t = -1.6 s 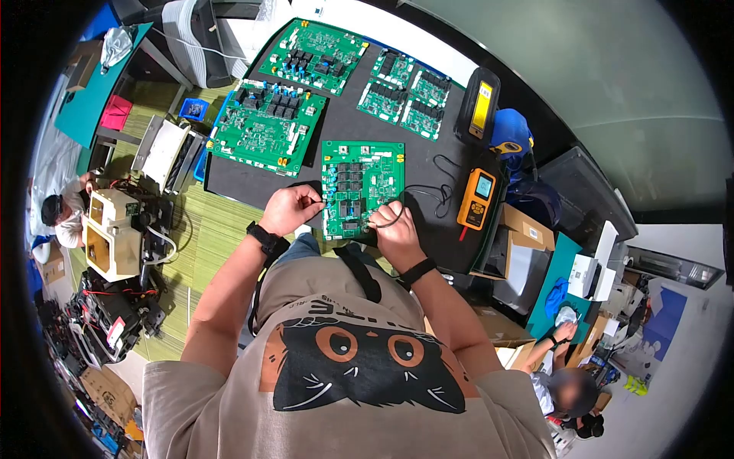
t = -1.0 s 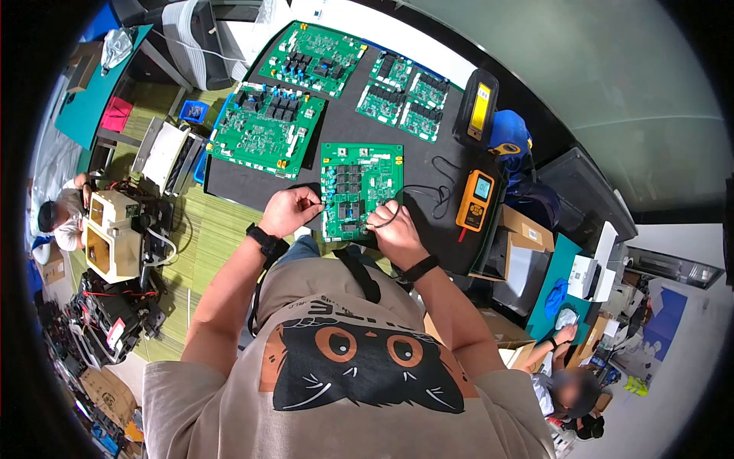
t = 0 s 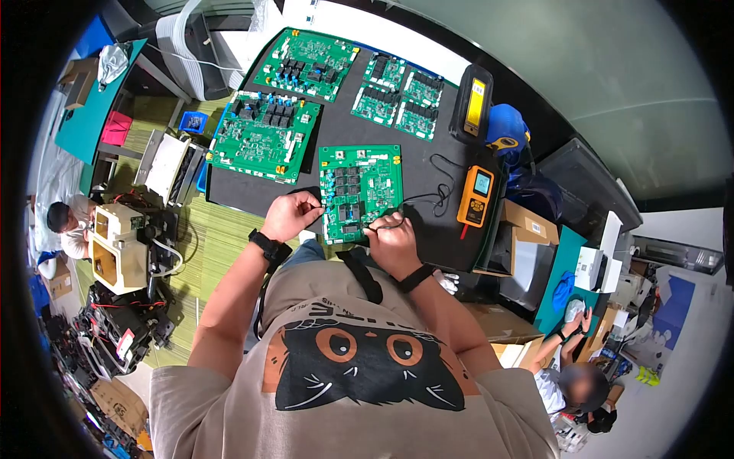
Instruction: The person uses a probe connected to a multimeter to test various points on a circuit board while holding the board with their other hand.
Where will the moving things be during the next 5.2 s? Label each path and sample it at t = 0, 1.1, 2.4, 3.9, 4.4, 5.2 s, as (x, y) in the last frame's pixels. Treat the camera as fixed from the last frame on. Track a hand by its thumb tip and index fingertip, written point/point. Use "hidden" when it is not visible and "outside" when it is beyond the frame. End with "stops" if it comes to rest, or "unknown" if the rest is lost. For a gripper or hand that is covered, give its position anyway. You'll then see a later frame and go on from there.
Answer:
black test probe with cable: (380, 227) (370, 220) (369, 220) (370, 216) (390, 223) (420, 237)
right hand: (367, 232)/(373, 232) (362, 231)/(369, 232) (360, 231)/(368, 231) (362, 225)/(369, 228) (380, 225)/(387, 228) (413, 239)/(415, 236)

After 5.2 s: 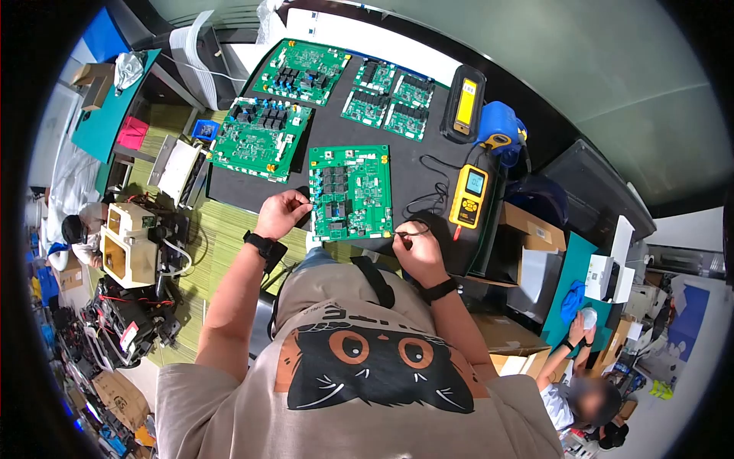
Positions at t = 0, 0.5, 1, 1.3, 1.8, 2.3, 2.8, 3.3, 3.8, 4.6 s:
black test probe with cable: (405, 234) (396, 243) (377, 234) (361, 251) (357, 256) (357, 253) (391, 240) (401, 229) stops
right hand: (398, 236)/(400, 233) (388, 247)/(389, 240) (371, 240)/(370, 234) (358, 257)/(357, 253) (362, 261)/(359, 257) (361, 258)/(357, 252) (386, 240)/(387, 235) (395, 232)/(396, 225) (404, 233)/(405, 225) (399, 232)/(399, 229)

